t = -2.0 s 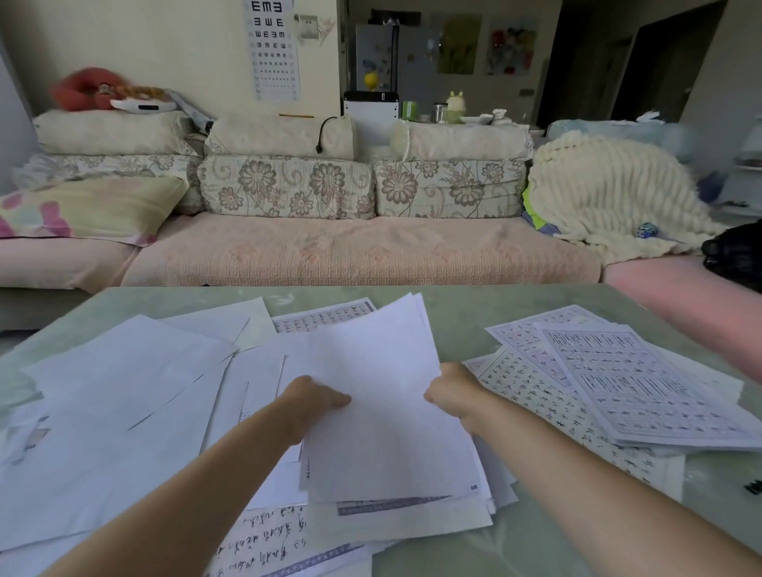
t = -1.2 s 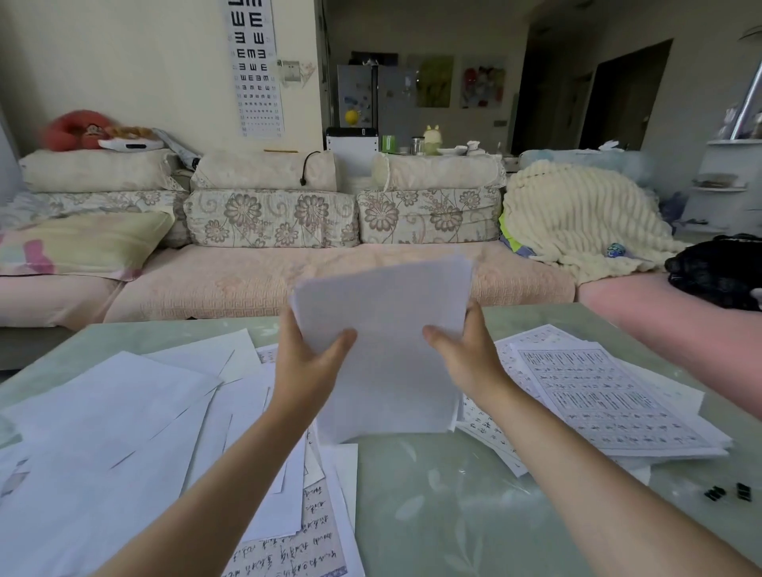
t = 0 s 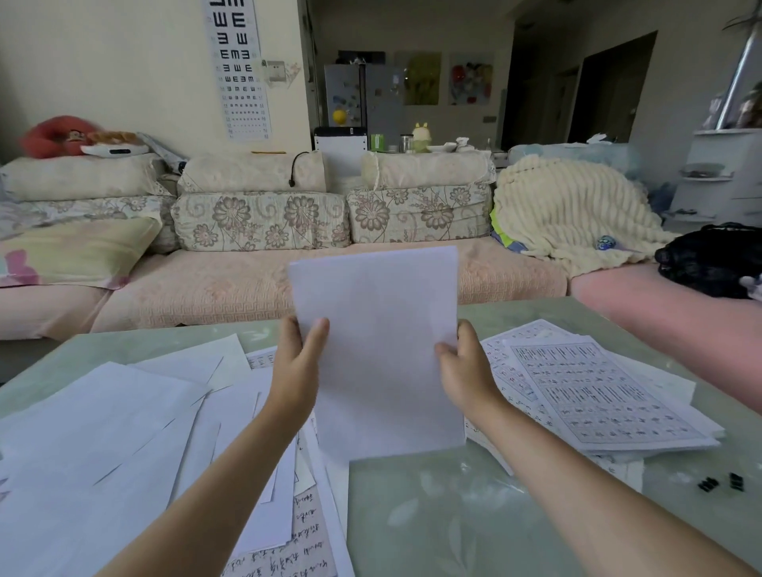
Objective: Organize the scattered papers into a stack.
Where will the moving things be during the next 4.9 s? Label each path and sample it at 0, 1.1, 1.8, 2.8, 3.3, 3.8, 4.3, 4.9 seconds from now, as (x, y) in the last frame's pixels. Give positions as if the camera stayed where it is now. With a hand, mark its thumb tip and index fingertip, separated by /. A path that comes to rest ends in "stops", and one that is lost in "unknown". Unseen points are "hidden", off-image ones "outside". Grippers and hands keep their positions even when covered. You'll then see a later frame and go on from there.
stack of white papers: (381, 355) (603, 393) (601, 396) (454, 351) (400, 441) (398, 430) stops
thin sheet with faint handwriting: hidden hidden hidden (610, 399) (610, 399) (610, 399) (616, 385) (568, 376)
left hand: (323, 316)/(324, 317) (541, 382)/(535, 384) (564, 379)/(552, 375) (417, 369)/(393, 341) (343, 437)/(340, 427) (386, 392)/(365, 377) (545, 402)/(526, 384) (497, 395)/(511, 390)
right hand: (443, 350)/(440, 340) (650, 380)/(635, 371) (634, 390)/(636, 390) (494, 361)/(496, 335) (449, 422)/(448, 407) (472, 405)/(473, 413) (565, 425)/(584, 396) (538, 396)/(554, 419)

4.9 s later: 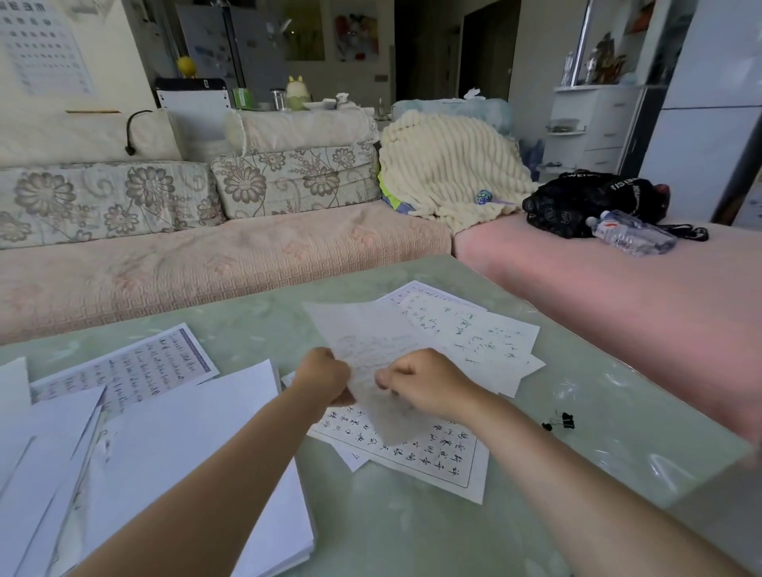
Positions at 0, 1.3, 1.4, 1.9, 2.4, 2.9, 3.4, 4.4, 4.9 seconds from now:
thin sheet with faint handwriting: (387, 351) (313, 465) stops
sheet with green handwriting: (476, 333) (451, 333) (418, 323) (324, 347) (281, 383) (301, 374) (266, 404) (238, 404) (238, 404)
grid sheet with red characters: (417, 303) (417, 303) (417, 303) (417, 303) (417, 303) (417, 303) (417, 303) (397, 323) (426, 317)
left hand: (343, 378)/(355, 371) (406, 358)/(413, 310) (394, 350)/(412, 320) (291, 374)/(326, 341) (224, 400)/(243, 382) (277, 396)/(274, 395) (206, 411)/(189, 383) (406, 376)/(378, 332) (412, 344)/(401, 354)
right hand: (379, 373)/(397, 396) (459, 351)/(443, 336) (437, 342)/(420, 330) (373, 370)/(387, 381) (293, 459)/(297, 407) (310, 454)/(293, 425) (352, 394)/(352, 364) (424, 350)/(451, 322) (471, 327)/(461, 335)

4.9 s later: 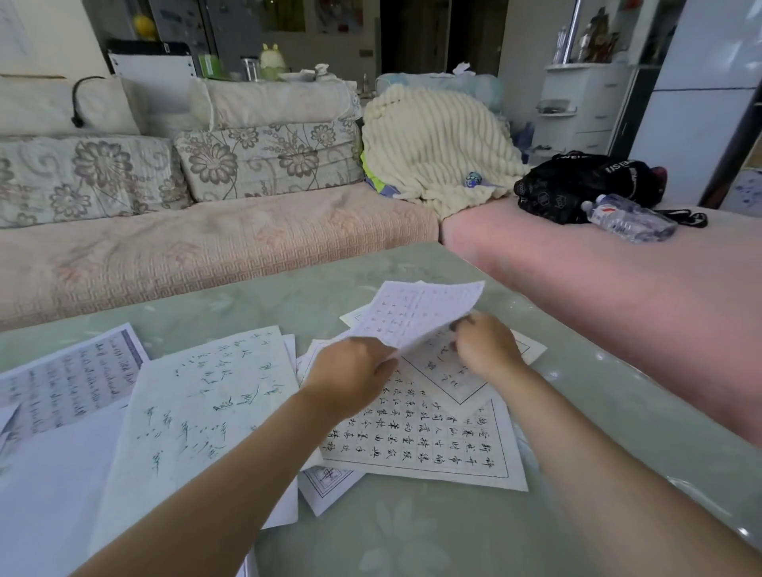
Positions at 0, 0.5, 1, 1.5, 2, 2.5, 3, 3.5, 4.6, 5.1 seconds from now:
grid sheet with red characters: (411, 315) (440, 341) (433, 360) (421, 360) (384, 418) (395, 419) (435, 392) (425, 380) (368, 344) (221, 402)
bordered sheet with green writing: (452, 369) (452, 369) (347, 317) (306, 340) (399, 542) (389, 558) (366, 351) (399, 329) (362, 200) (138, 299)
sheet with black calligraphy: (417, 428) (417, 428) (417, 428) (417, 428) (417, 428) (464, 509) (391, 491) (373, 442) (318, 505) outside
purple-bordered practice sheet: (324, 485) (324, 485) (324, 485) (324, 485) (324, 485) (324, 485) (328, 429) (338, 443) (279, 488) (309, 497)
left hand: (393, 351)/(380, 362) (412, 383)/(397, 341) (426, 384)/(399, 335) (304, 386)/(303, 356) (317, 432)/(282, 369) (318, 430)/(278, 367) (316, 368)/(317, 346) (348, 350)/(327, 344) (299, 368)/(316, 338) (114, 421)/(120, 401)
right hand: (462, 328)/(451, 337) (479, 336)/(491, 334) (464, 334)/(488, 313) (458, 340)/(450, 335) (383, 384)/(402, 347) (405, 388)/(412, 370) (473, 396)/(485, 389) (472, 381)/(479, 371) (409, 349)/(417, 326) (258, 391)/(265, 382)

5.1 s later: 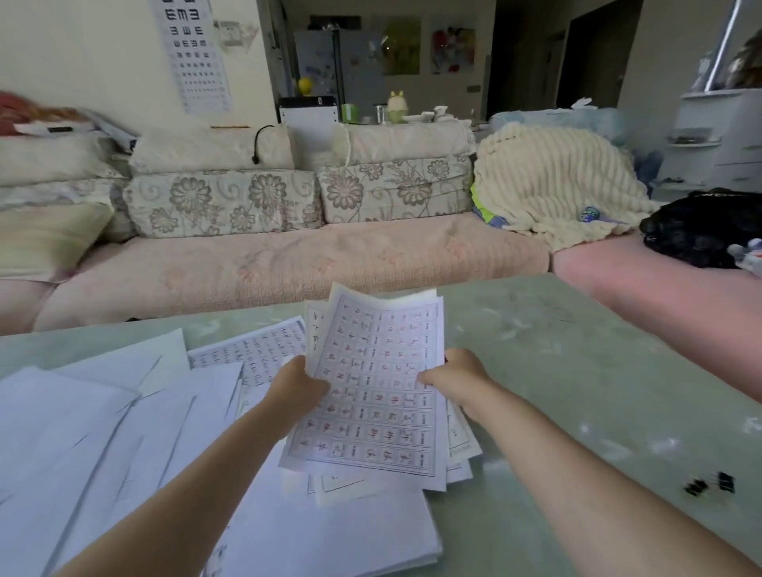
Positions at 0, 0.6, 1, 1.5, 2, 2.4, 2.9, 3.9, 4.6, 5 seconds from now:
stack of white papers: (333, 523) (333, 523) (333, 523) (333, 523) (333, 523) (333, 523) (333, 523) (361, 576) (353, 575) hidden
grid sheet with red characters: (375, 387) (349, 404) (370, 352) (489, 303) (505, 342) (491, 335) (376, 411) (336, 470) (330, 441) (333, 344)
bordered sheet with green writing: (375, 297) (378, 262) (380, 236) hidden hidden hidden hidden hidden hidden hidden
sheet with black calligraphy: (357, 485) (280, 487) (291, 494) hidden hidden hidden hidden hidden hidden hidden
purple-bordered practice sheet: (457, 471) (443, 459) (467, 454) hidden hidden hidden hidden hidden hidden hidden
left hand: (321, 383)/(322, 369) (302, 397)/(303, 388) (317, 353)/(294, 339) (440, 308)/(423, 283) (443, 323)/(440, 306) (419, 314)/(422, 306) (313, 376)/(316, 367) (274, 439)/(273, 438) (278, 423)/(280, 394) (283, 353)/(266, 309)
right hand: (418, 380)/(422, 374) (396, 396)/(399, 383) (418, 356)/(416, 331) (527, 318)/(539, 278) (570, 345)/(560, 304) (558, 332)/(554, 316) (454, 401)/(434, 394) (394, 430)/(390, 429) (388, 426)/(396, 414) (413, 334)/(409, 309)

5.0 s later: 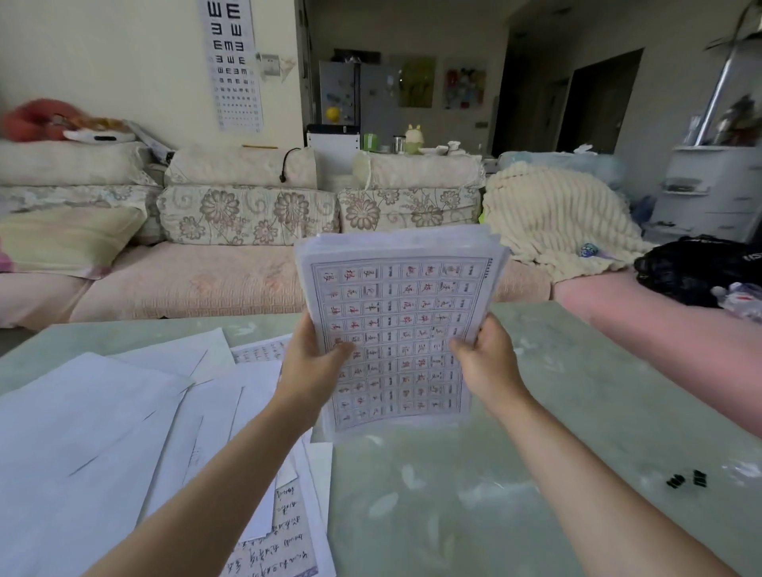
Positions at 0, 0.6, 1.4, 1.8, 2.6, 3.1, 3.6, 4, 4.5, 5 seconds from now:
grid sheet with red characters: (399, 339) (398, 361) (506, 447) (500, 453) (463, 437) stops
bunch of blank white sheets: (95, 446) (95, 446) (95, 446) (95, 446) (44, 471) (8, 488) (74, 499) (101, 491) (90, 477) (98, 482)
left hand: (353, 345)/(344, 309) (354, 355)/(344, 334) (449, 416)/(441, 413) (456, 430)/(446, 408) (212, 486)/(203, 433) (201, 493)/(197, 454) (148, 494)/(122, 452) (175, 483)/(154, 422) (133, 448)/(161, 441) (92, 488)/(104, 450)
right hand: (453, 339)/(452, 317) (443, 362)/(446, 337) (550, 428)/(547, 429) (510, 428)/(501, 413) (265, 420)/(268, 403) (230, 446)/(268, 424) (289, 447)/(293, 440) (232, 415)/(238, 390) (205, 390)/(230, 385) (272, 449)/(273, 438)

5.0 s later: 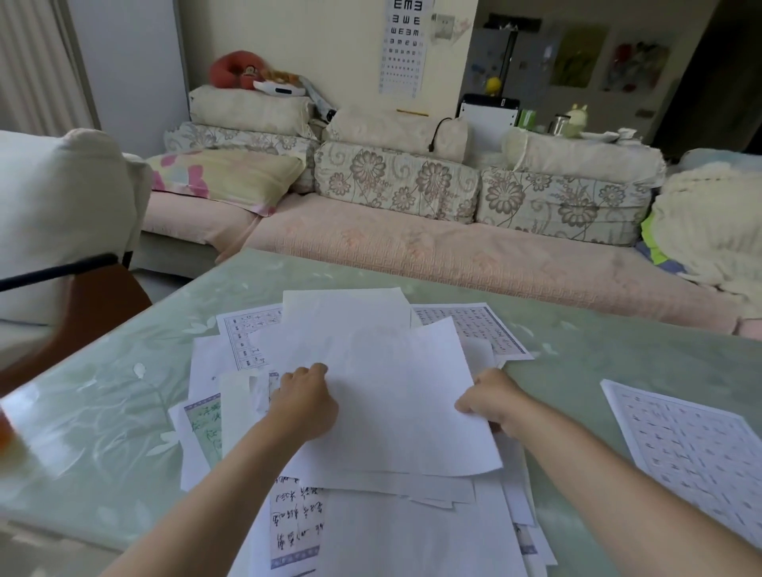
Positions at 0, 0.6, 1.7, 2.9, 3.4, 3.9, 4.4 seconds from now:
bunch of blank white sheets: (387, 399) (394, 412) (435, 433) (434, 456) (433, 446) (409, 428) (412, 412)
left hand: (320, 397)/(322, 366) (334, 373)/(322, 392) (356, 385)/(344, 366) (282, 323)/(351, 354) (346, 390)/(340, 397) (345, 391)/(344, 372) (347, 349)/(338, 339)
right hand: (465, 413)/(467, 403) (446, 410)/(446, 404) (481, 403)/(481, 395) (490, 420)/(479, 410) (499, 408)/(491, 398) (459, 410)/(449, 392) (470, 370)/(461, 367)

